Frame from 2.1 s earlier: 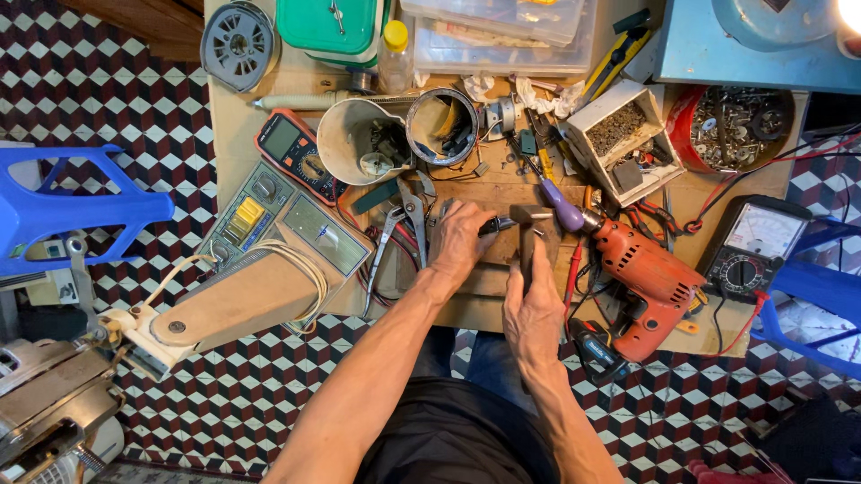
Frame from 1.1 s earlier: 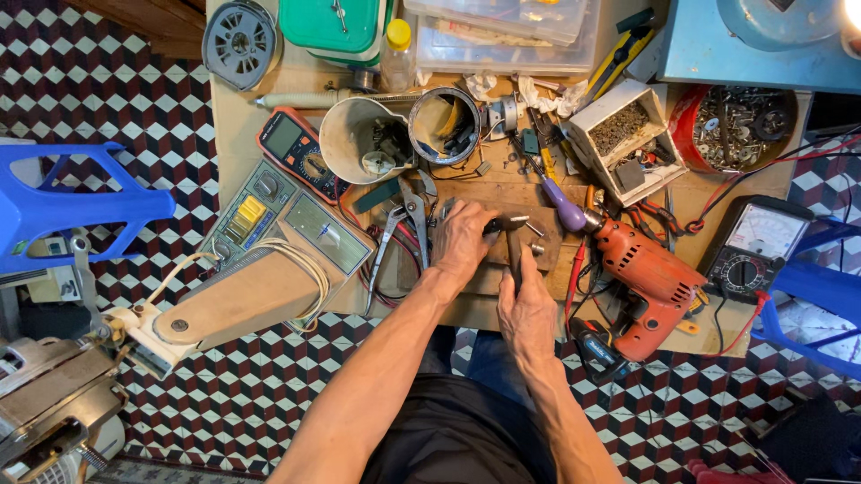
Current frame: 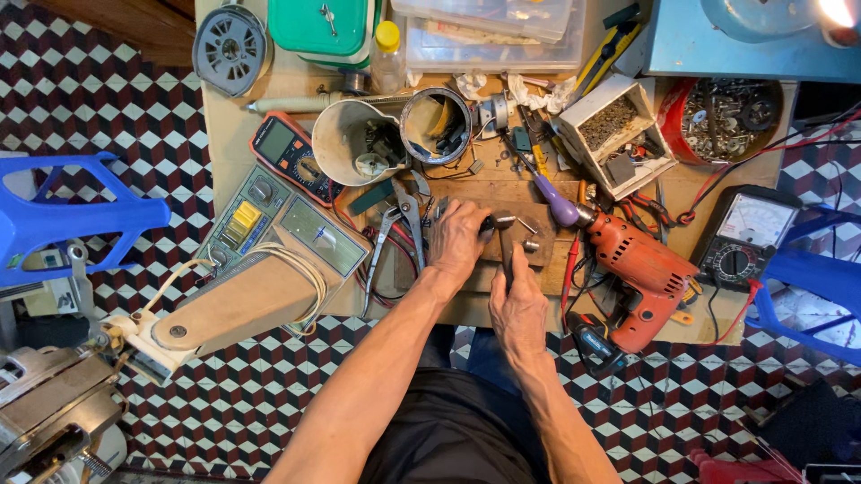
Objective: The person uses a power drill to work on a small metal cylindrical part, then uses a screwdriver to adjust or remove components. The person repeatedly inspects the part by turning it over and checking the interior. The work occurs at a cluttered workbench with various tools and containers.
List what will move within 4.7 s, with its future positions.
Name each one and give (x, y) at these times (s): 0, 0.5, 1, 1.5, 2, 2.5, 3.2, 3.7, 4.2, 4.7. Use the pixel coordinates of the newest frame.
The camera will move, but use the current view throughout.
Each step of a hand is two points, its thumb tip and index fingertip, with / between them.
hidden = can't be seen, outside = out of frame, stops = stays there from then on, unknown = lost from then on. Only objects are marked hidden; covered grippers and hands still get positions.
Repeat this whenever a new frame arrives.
hammer with dark handle: (507, 255) (509, 293) (528, 284) stops
small metal cylindrical part with bracket: (486, 223) (470, 193) (595, 211) (639, 184) (595, 175) (555, 150) (524, 136) (529, 129) (551, 119) (650, 121)
purple-handled screwdriver: (542, 183) (542, 183) (542, 183) (542, 183) (542, 183) (561, 196) (626, 227) (599, 212) (602, 211) (644, 256)
left hand: (486, 235)/(490, 210) (479, 210)/(471, 193) (598, 237)/(598, 212) (631, 191)/(632, 171) (600, 162)/(604, 162) (545, 138)/(550, 126) (510, 129)/(519, 128) (514, 131)/(527, 111) (534, 118)/(547, 81) (633, 105)/(647, 77)
right hand: (499, 270)/(514, 238) (514, 323)/(522, 285) (622, 207)/(613, 179) (677, 179)/(660, 157) (634, 182)/(622, 166) (581, 216)/(585, 217) (648, 259)/(661, 221) (618, 237)/(637, 199) (617, 265)/(640, 215) (648, 287)/(680, 246)

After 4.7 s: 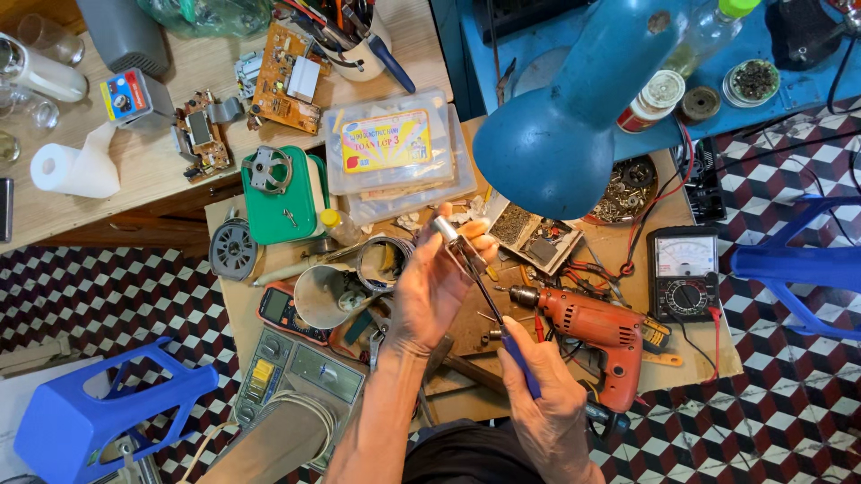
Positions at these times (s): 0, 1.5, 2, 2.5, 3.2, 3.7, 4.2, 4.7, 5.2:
small metal cylindrical part with bracket: (456, 242) (438, 257) (429, 260) (428, 264) (476, 255) (471, 261) (476, 266) (486, 275) (493, 285)
purple-handled screwdriver: (504, 332) (484, 337) (480, 329) (510, 284) (507, 228) (487, 235) (490, 245) (498, 252) (500, 260)
left hand: (430, 240)/(449, 214) (413, 228)/(434, 238) (407, 237)/(421, 239) (425, 260)/(438, 257) (455, 227)/(469, 222) (451, 249)/(472, 251) (457, 258)/(472, 259) (461, 264)/(481, 256) (482, 300)/(494, 271)
right hand: (503, 358)/(510, 321) (495, 357)/(491, 333) (499, 351)/(494, 329) (491, 306)/(491, 304) (481, 253)/(483, 248) (470, 268)/(487, 250) (476, 273)/(487, 254) (484, 283)/(498, 264) (490, 296)/(503, 272)

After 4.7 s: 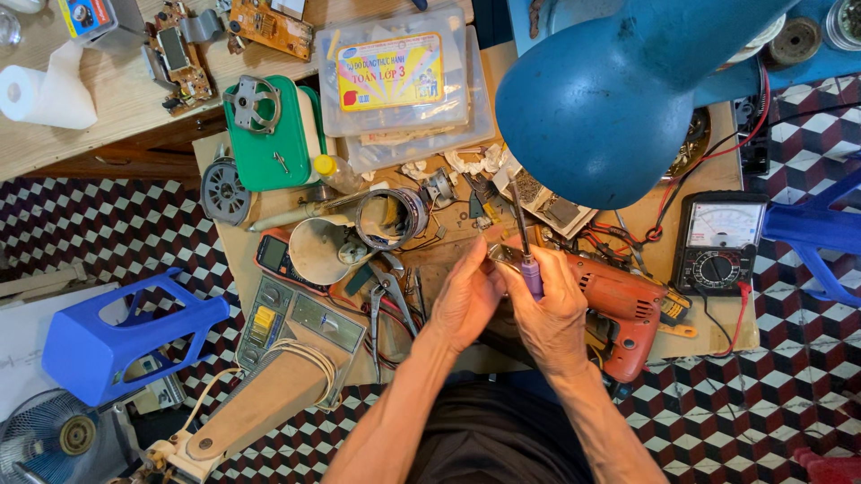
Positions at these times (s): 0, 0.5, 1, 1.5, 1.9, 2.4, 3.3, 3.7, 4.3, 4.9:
small metal cylindrical part with bracket: (506, 255) (513, 272) (518, 280) (520, 283) (515, 288) (505, 293) (507, 280) (508, 281) (503, 293) (497, 297)
purple-handled screwdriver: (527, 255) (534, 263) (542, 275) (544, 278) (540, 287) (533, 297) (540, 277) (540, 277) (527, 299) (516, 305)
left hand: (477, 241)/(500, 228) (500, 287)/(516, 254) (500, 288)/(517, 261) (503, 294)/(515, 266) (501, 296)/(511, 268) (494, 297)/(501, 268) (487, 290)/(488, 263) (488, 291)/(487, 264) (486, 297)/(502, 272) (483, 296)/(501, 273)
right hand: (503, 268)/(522, 247) (509, 286)/(527, 257) (516, 296)/(532, 269) (517, 298)/(533, 273) (515, 301)/(532, 277) (507, 309)/(521, 275) (510, 293)/(519, 264) (509, 290)/(518, 264) (507, 310)/(516, 276) (499, 312)/(504, 283)

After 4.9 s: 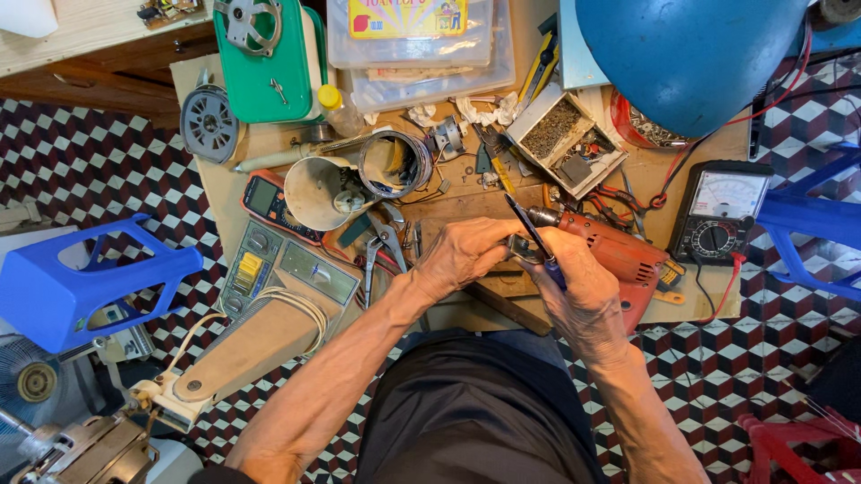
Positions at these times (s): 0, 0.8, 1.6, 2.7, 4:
small metal cylindrical part with bracket: (523, 249) (523, 245) (500, 246) (498, 261) (495, 265)
purple-handled screwdriver: (548, 257) (546, 254) (538, 266) (518, 276) (527, 281)
left hand: (504, 250)/(527, 225) (502, 250)/(520, 225) (494, 256)/(491, 213) (488, 270)/(480, 227) (474, 271)/(473, 232)
right hand: (526, 264)/(538, 232) (525, 261)/(541, 228) (508, 271)/(526, 243) (493, 284)/(513, 260) (502, 296)/(523, 272)

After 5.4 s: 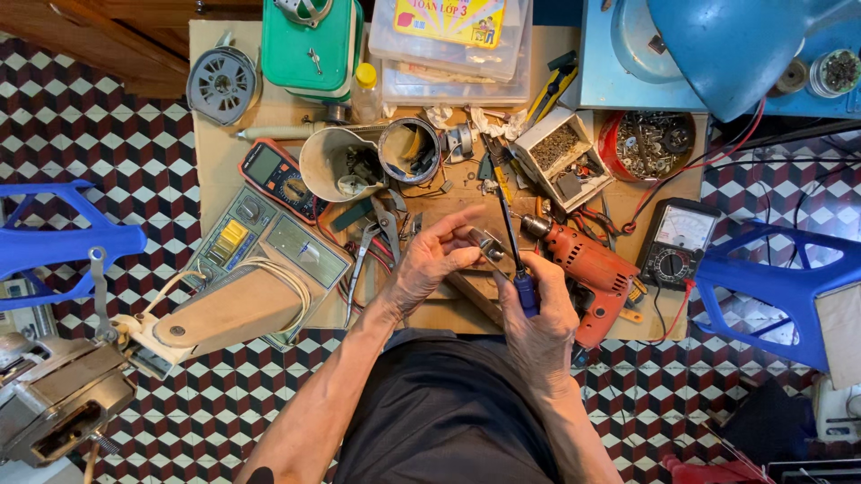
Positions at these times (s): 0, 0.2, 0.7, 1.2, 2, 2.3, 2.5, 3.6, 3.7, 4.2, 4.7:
small metal cylindrical part with bracket: (487, 246) (487, 246) (486, 245) (483, 242) (485, 240) (487, 240) (489, 238) (501, 245) (504, 244) (520, 179) (532, 157)
purple-handled screwdriver: (519, 269) (512, 263) (502, 258) (510, 258) (514, 259) (519, 262) (521, 262) (510, 234) (509, 232) (507, 212) (508, 190)
left hand: (475, 254)/(480, 211) (472, 248)/(480, 207) (465, 242)/(473, 205) (467, 244)/(470, 202) (474, 244)/(476, 204) (478, 249)/(478, 203) (481, 248)/(482, 198) (508, 257)/(508, 227) (510, 251)/(509, 222) (523, 187)/(518, 162) (536, 162)/(537, 139)
right hand: (500, 277)/(522, 255) (493, 271)/(519, 249) (484, 266)/(507, 241) (493, 269)/(516, 247) (498, 272)/(520, 249) (504, 273)/(524, 250) (504, 274)/(527, 251) (502, 259)/(501, 234) (502, 252)/(502, 227) (509, 228)/(511, 198) (501, 226)/(508, 193)

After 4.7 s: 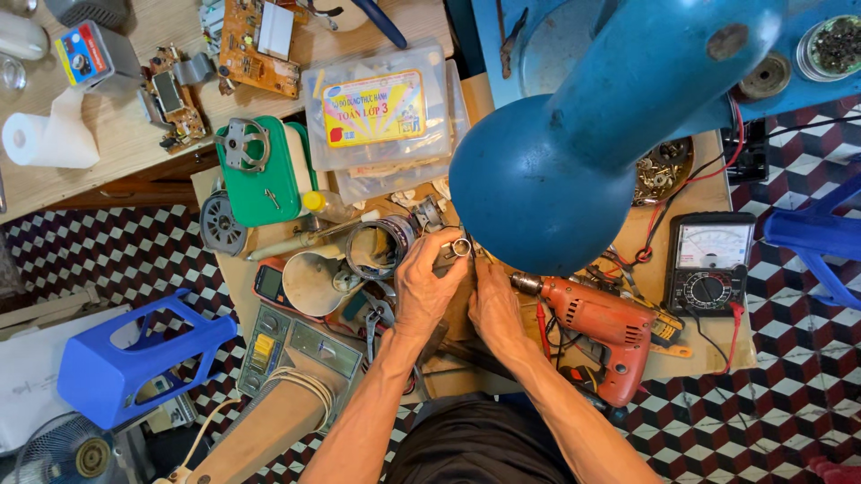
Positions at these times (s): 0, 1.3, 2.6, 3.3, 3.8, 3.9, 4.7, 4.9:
small metal cylindrical part with bracket: (455, 251) (453, 252) (452, 257) (450, 256) (450, 257) (449, 258) (446, 281) (443, 293)
purple-handled screwdriver: (478, 253) hidden hidden hidden (477, 268) stops
left hand: (464, 253)/(454, 233) (467, 254)/(462, 230) (464, 257)/(454, 238) (462, 258)/(452, 238) (459, 258)/(452, 239) (459, 258)/(451, 239) (456, 285)/(448, 262) (453, 297)/(444, 273)
right hand: (477, 293)/(478, 256) (478, 298)/(473, 256) (487, 285)/(481, 256) (488, 289)/(482, 257) (487, 287)/(482, 257) (486, 288)/(483, 257) (500, 304)/(509, 274) (507, 321)/(518, 289)

